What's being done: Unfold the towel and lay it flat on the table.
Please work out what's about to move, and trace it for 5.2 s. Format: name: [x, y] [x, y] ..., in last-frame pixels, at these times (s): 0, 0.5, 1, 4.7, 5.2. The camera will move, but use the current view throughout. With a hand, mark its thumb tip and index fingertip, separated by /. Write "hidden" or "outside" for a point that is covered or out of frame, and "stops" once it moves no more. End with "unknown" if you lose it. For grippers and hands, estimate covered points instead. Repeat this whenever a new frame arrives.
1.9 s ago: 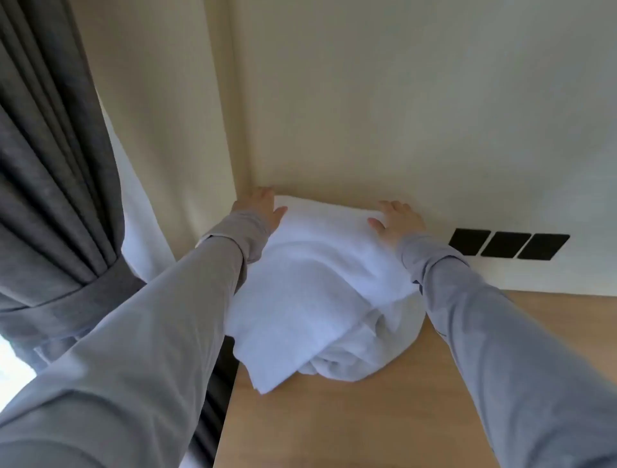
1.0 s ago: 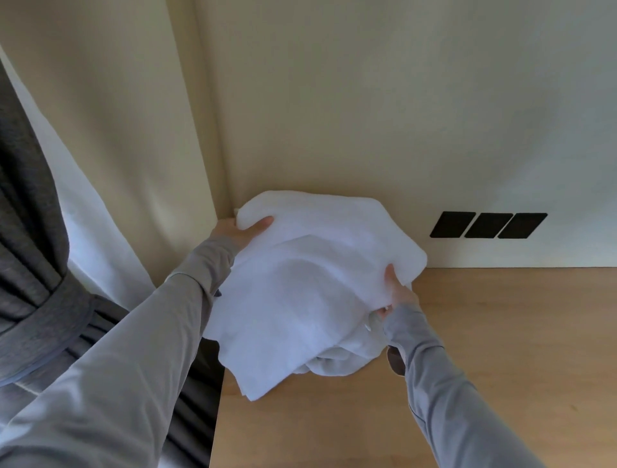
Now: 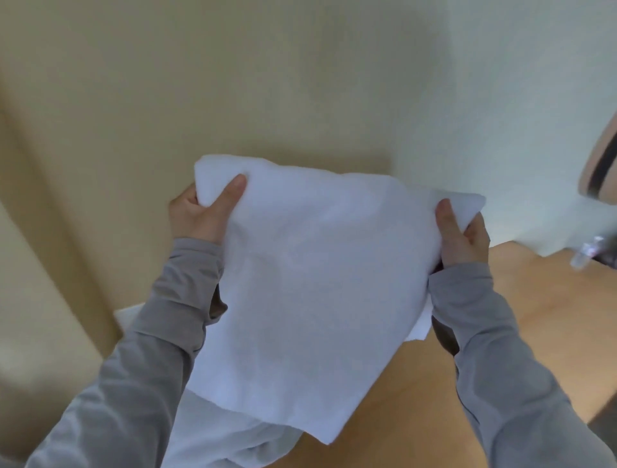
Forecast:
white towel: [318, 280] [584, 297] outside hidden hidden
left hand: [242, 176]/[215, 201] [469, 180]/[430, 214] [526, 209]/[498, 220] unknown
right hand: [442, 201]/[444, 206] outside outside unknown

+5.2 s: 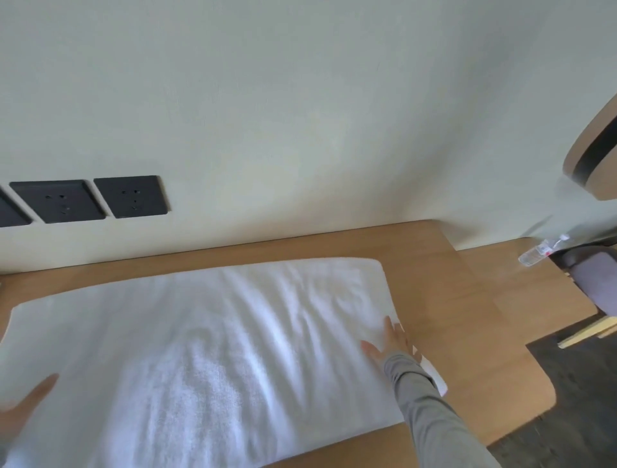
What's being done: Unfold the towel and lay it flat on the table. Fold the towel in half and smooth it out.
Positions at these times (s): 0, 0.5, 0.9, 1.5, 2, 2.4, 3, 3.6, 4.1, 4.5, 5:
white towel: hidden hidden [282, 372] [285, 368] [273, 374] [251, 385] [240, 394] [219, 410] [226, 404] stops

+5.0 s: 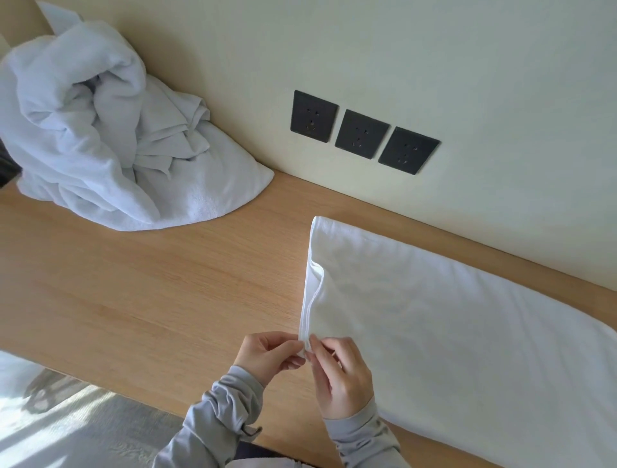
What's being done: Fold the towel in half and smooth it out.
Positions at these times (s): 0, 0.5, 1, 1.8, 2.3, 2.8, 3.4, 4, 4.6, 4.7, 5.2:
white towel: [477, 357] [461, 354] [429, 356] [413, 319] [405, 322] [490, 184] hidden hidden hidden hidden hidden
left hand: [299, 346]/[308, 348] [294, 363]/[286, 362] [279, 360]/[275, 359] [259, 357]/[258, 354] [215, 300]/[217, 295] outside unknown
right hand: [317, 346]/[313, 335] [346, 324]/[317, 308] [327, 272]/[309, 273] [321, 223]/[324, 211] [344, 179]/[353, 173] outside unknown

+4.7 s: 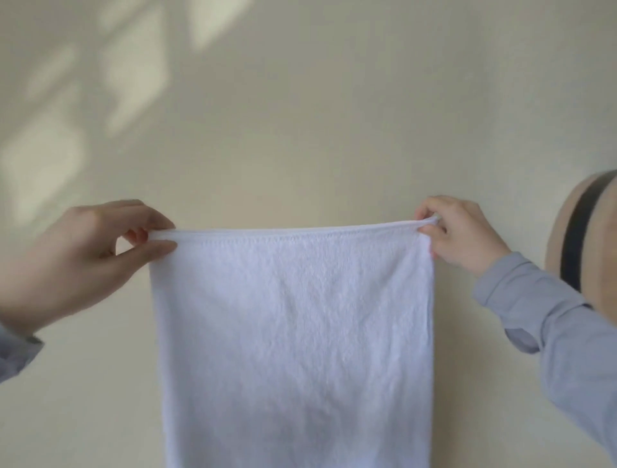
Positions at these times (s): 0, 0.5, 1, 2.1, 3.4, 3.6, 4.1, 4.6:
white towel: [301, 396] [471, 430] outside outside outside outside outside outside
left hand: [172, 240]/[178, 237] [359, 348]/[352, 360] outside outside outside outside outside outside
right hand: [429, 230]/[420, 226] [477, 218]/[458, 212] [288, 463]/[266, 459] outside outside outside outside outside

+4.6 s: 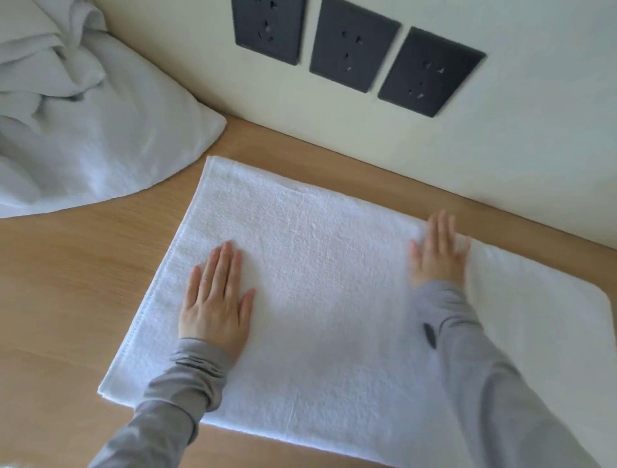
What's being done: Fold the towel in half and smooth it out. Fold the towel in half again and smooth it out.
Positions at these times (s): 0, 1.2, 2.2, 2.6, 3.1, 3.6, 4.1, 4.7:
white towel: [362, 323] [392, 331] [412, 333] [421, 334] [454, 343] [467, 354] [440, 340] [434, 335]
left hand: [246, 286]/[231, 251] [421, 332]/[394, 294] [519, 325]/[499, 282] [503, 321]/[486, 281] [518, 327]/[494, 282] [514, 345]/[500, 317] [498, 333]/[489, 323] [494, 332]/[486, 322]
right hand: [415, 241]/[434, 220] [525, 290]/[519, 261] [598, 290]/[603, 285] [615, 327]/[597, 324] outside [556, 368]/[550, 343] outside outside

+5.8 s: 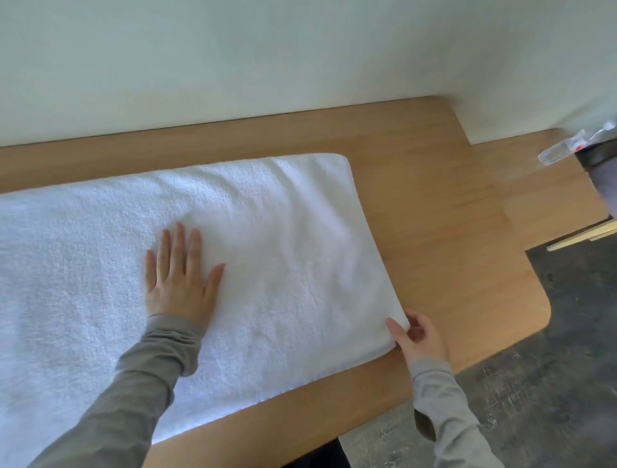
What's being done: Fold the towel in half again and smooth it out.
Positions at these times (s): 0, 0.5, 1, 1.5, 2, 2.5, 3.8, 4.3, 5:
white towel: [140, 299] [136, 306] [139, 296] [138, 298] [156, 300] [172, 307] [195, 377] outside outside
left hand: [223, 262]/[193, 232] [211, 263]/[194, 234] [211, 261]/[193, 232] [212, 259]/[192, 229] [211, 260]/[190, 233] [347, 309]/[303, 305] outside/[262, 467] outside outside
right hand: [385, 320]/[394, 317] [229, 292]/[224, 266] [223, 234]/[219, 201] [271, 200]/[279, 166] [354, 249]/[356, 218] [325, 174]/[318, 149] [219, 9]/outside outside outside

